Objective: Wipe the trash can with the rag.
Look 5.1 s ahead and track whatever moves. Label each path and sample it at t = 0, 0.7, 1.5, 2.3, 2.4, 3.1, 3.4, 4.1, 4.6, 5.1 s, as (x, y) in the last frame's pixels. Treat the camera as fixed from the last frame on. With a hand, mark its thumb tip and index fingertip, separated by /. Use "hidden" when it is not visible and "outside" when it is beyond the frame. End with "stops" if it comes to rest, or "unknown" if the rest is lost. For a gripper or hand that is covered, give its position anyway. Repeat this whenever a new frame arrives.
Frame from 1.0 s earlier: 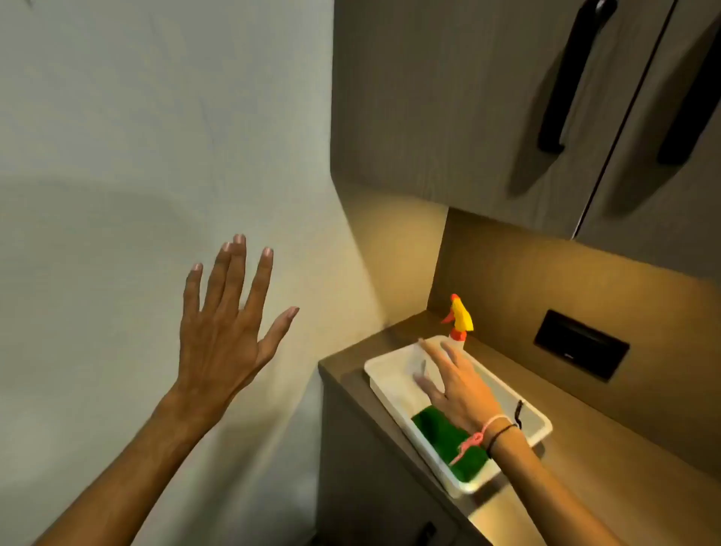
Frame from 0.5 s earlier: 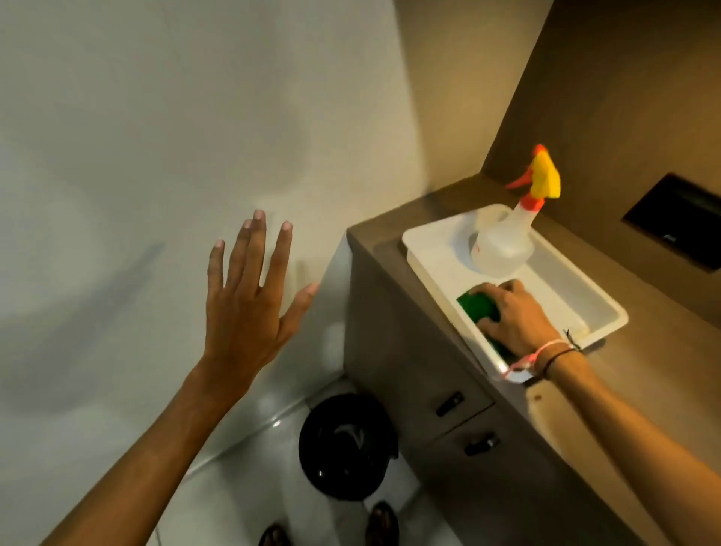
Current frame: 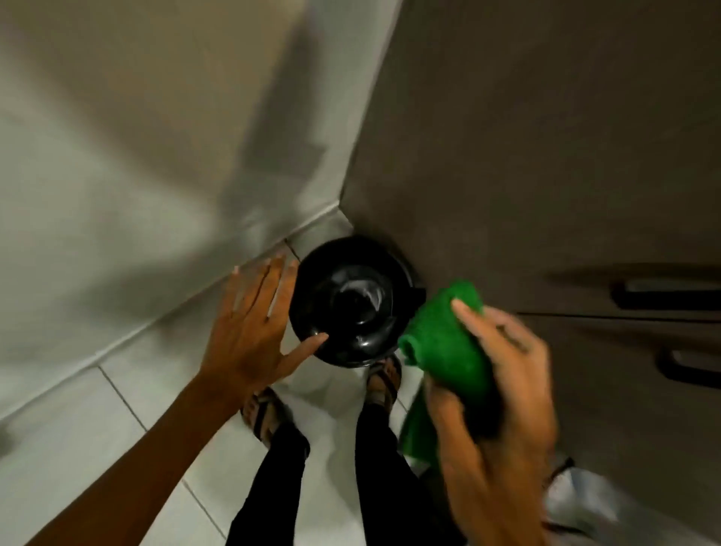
green rag: (448, 360) (354, 288) (381, 319) (386, 316) (377, 285) (393, 300) (367, 318) (338, 265) (343, 255) (324, 282)
left hand: (323, 330)/(286, 266) (335, 342)/(315, 274) (340, 341)/(315, 273) (340, 340)/(313, 271) (339, 339)/(312, 271) (341, 340)/(315, 271) (342, 344)/(315, 272) (330, 302)/(309, 266) (377, 262)/(388, 236) (324, 274)/(305, 254)
right hand: (439, 374)/(463, 304) (341, 293)/(355, 268) (371, 325)/(379, 298) (374, 323)/(384, 295) (360, 285)/(379, 260) (384, 304)/(395, 282) (347, 320)/(363, 297) (388, 268)/(385, 255) (382, 266)/(386, 248) (383, 265)/(386, 248)

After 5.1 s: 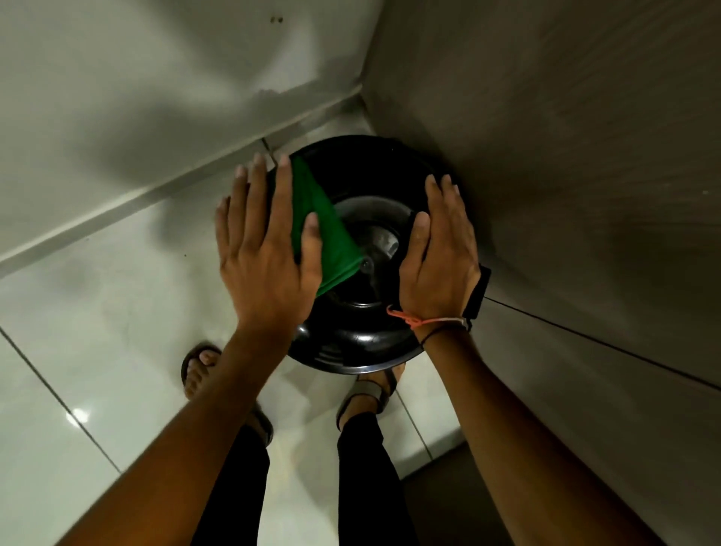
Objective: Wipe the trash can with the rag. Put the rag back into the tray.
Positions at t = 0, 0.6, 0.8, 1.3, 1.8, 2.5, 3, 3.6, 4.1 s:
green rag: (304, 231) (316, 321) (316, 241) (358, 187) (349, 195) (325, 294) hidden hidden hidden
left hand: (306, 215)/(273, 166) (350, 317)/(323, 272) (361, 224)/(348, 167) (390, 157)/(407, 131) (385, 164)/(397, 145) (320, 291)/(304, 227) unknown

